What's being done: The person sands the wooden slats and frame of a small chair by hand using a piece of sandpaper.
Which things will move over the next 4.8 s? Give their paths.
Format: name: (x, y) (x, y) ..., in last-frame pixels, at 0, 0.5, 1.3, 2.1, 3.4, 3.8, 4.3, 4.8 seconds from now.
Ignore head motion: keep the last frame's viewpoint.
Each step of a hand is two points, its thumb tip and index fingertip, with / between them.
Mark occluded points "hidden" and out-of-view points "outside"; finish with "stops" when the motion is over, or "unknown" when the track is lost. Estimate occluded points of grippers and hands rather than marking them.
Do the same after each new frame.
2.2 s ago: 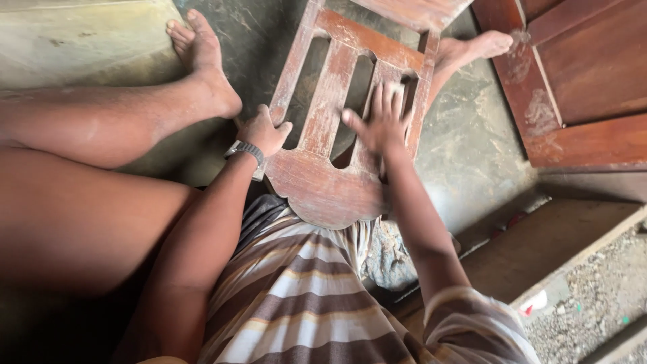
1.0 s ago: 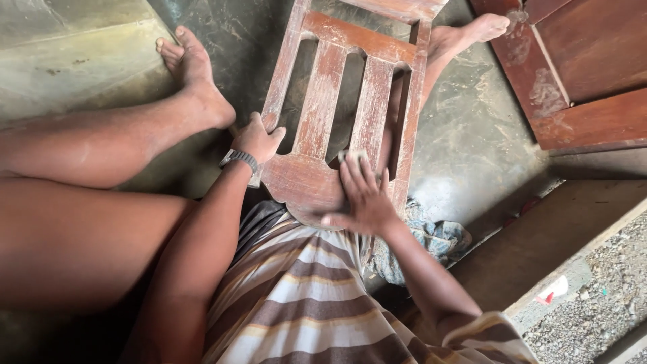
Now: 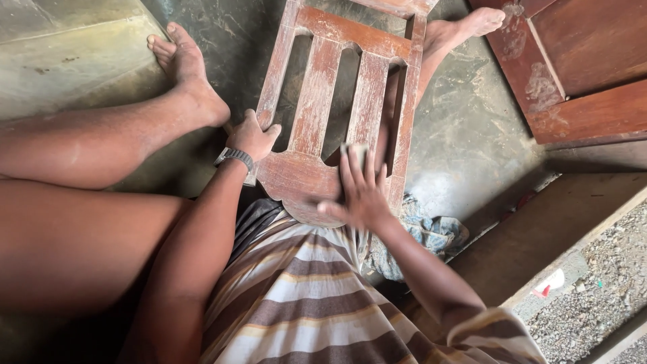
piece of sandpaper: (356, 153) (362, 74) (346, 163) (359, 105) (360, 131) (370, 65) (358, 150) (372, 78)
left hand: (279, 126)/(257, 123) (277, 127)/(256, 124) (277, 127)/(257, 123) (277, 126)/(256, 122) (277, 127)/(258, 124) (278, 121)/(250, 101) (343, 154)/(324, 119) (332, 183)/(313, 147)
right hand: (314, 209)/(343, 154) (316, 104)/(347, 71) (313, 225)/(339, 169) (336, 132)/(348, 107) (354, 146)/(360, 123) (352, 73)/(368, 51) (352, 169)/(354, 140) (350, 93)/(368, 67)

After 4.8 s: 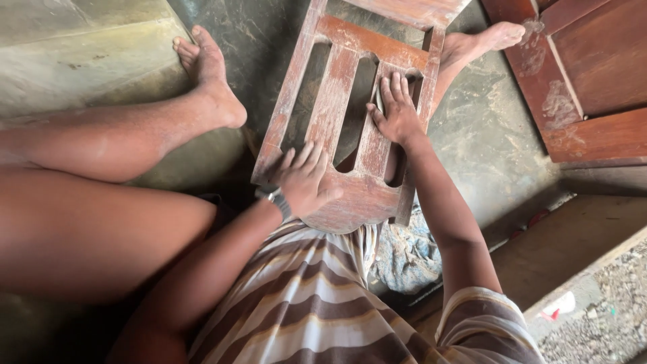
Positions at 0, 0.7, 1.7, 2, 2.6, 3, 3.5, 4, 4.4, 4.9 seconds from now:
small wooden chair: (359, 87) (356, 87) (358, 87) (355, 80) (356, 85) (357, 85) (357, 86) (360, 85) (359, 88) (372, 81)
piece of sandpaper: (388, 91) hidden hidden hidden hidden hidden (312, 132) (334, 70) (324, 151) (404, 169)
left hand: (343, 191)/(326, 154) (309, 148)/(286, 133) (312, 155)/(294, 146) (312, 170)/(296, 152) (310, 175)/(296, 153) (310, 178)/(296, 152) (311, 178)/(293, 155) (310, 181)/(291, 156) (311, 181)/(291, 157) (311, 180)/(296, 155)
right hand: (365, 104)/(385, 79) (311, 112)/(323, 86) (300, 82)/(312, 57) (309, 127)/(313, 98) (299, 116)/(317, 88) (300, 148)/(312, 116) (300, 132)/(307, 104) (321, 76)/(335, 51) (314, 161)/(316, 133) (388, 181)/(407, 157)

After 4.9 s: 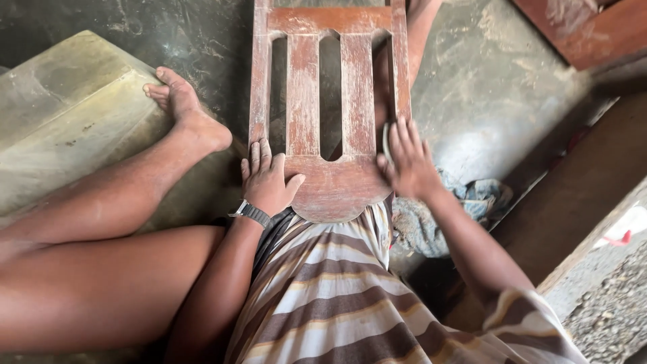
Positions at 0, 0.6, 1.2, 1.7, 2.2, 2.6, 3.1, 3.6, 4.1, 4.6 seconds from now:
small wooden chair: (330, 61) (333, 63) (333, 60) (331, 65) (332, 62) (330, 66) (328, 77) (322, 66) stops
piece of sandpaper: (390, 140) (395, 70) (397, 61) (406, 122) (402, 105) (399, 92) hidden hidden hidden hidden
right hand: (376, 157)/(391, 126) (383, 78)/(397, 54) (385, 67)/(398, 42) (385, 136)/(396, 103) (379, 55)/(397, 31) (378, 107)/(388, 75) (368, 78)/(393, 48) (371, 142)/(393, 98) (370, 66)/(393, 36) (374, 170)/(398, 133)

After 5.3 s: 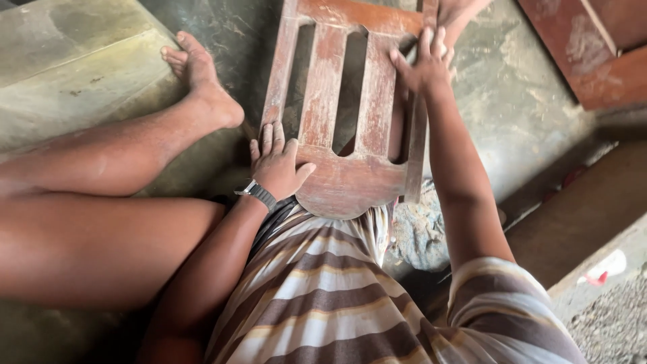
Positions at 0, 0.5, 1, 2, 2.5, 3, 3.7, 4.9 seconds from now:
small wooden chair: (355, 59) (353, 61) (353, 54) (352, 58) (354, 56) (346, 44) outside outside
piece of sandpaper: hidden hidden (420, 60) (424, 89) (426, 148) (433, 153) (359, 49) (231, 44)
left hand: (312, 167)/(292, 151) (311, 166)/(292, 148) (312, 164)/(294, 139) (300, 155)/(265, 121) (291, 156)/(270, 152) (264, 144)/(238, 132) outside outside
right hand: (390, 47)/(428, 25) (379, 130)/(408, 96) (406, 75)/(399, 58) (387, 102)/(424, 72) (426, 161)/(442, 143) (446, 149)/(442, 136) (322, 55)/(321, 53) (222, 37)/(214, 43)

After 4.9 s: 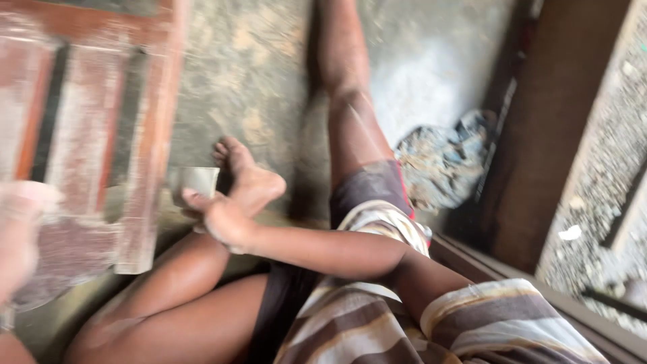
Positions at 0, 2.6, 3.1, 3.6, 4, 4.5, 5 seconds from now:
small wooden chair: (71, 111) (72, 84) stops
piece of sandpaper: (194, 185) (134, 79) (134, 73) (133, 63) (140, 47) (148, 30) (150, 59)
left hand: (30, 195)/(57, 201) (116, 85)/(121, 78) unknown
right hand: (185, 189)/(179, 196) (385, 136)/(371, 158) (309, 93)/(288, 99) (368, 36)/(388, 38) outside outside outside

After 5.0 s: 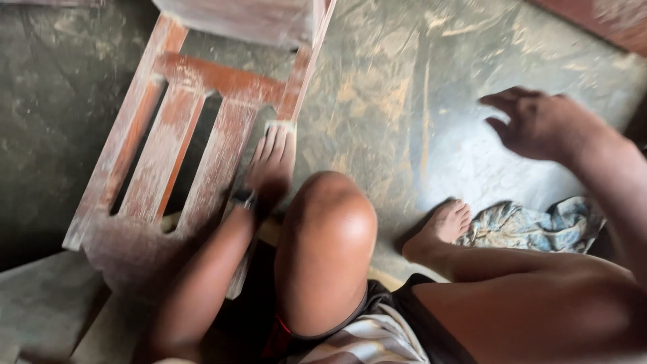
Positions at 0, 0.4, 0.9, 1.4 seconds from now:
piece of sandpaper: (281, 129) (284, 145) (289, 130) (301, 130)
left hand: (291, 161)/(290, 133) (289, 166)/(296, 141) (286, 143)/(302, 122) (293, 154)/(311, 125)
right hand: (486, 119)/(479, 96) (492, 160)/(494, 149) (546, 171)/(561, 153) (506, 148)/(508, 135)

